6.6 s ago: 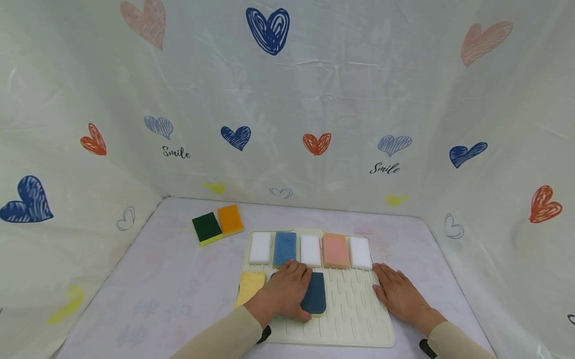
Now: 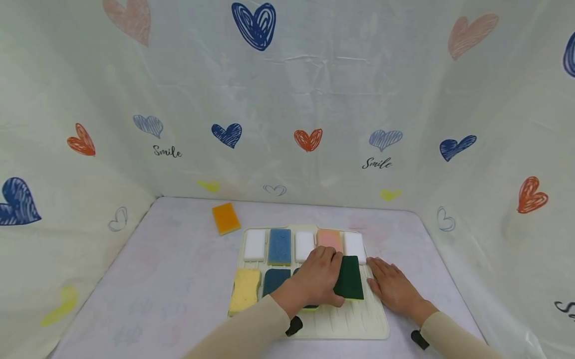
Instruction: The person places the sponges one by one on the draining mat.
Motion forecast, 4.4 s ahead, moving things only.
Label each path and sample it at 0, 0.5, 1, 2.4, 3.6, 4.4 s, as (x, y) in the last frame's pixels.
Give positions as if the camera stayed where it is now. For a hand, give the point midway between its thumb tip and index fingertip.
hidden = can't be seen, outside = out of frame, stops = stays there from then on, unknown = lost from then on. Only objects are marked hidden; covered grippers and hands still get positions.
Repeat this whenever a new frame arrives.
green and yellow sponge: (349, 278) (344, 289) (340, 289) stops
left hand: (340, 279) (337, 290) (332, 292) (332, 291) (265, 230) (218, 221)

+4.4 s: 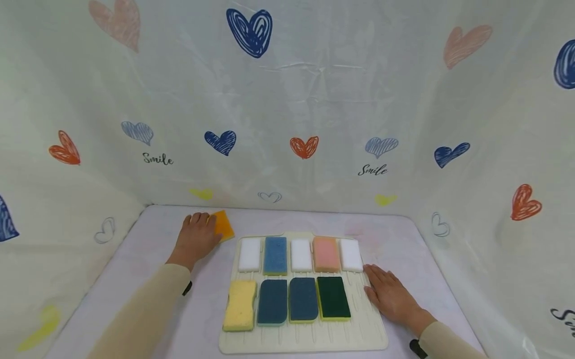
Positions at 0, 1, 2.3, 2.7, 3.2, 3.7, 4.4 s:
orange sponge: (223, 225) (222, 225) (223, 225) (224, 225) (232, 216) (294, 237) (373, 292)
left hand: (211, 230) (210, 227) (211, 227) (210, 227) (222, 218) (285, 238) (363, 292)

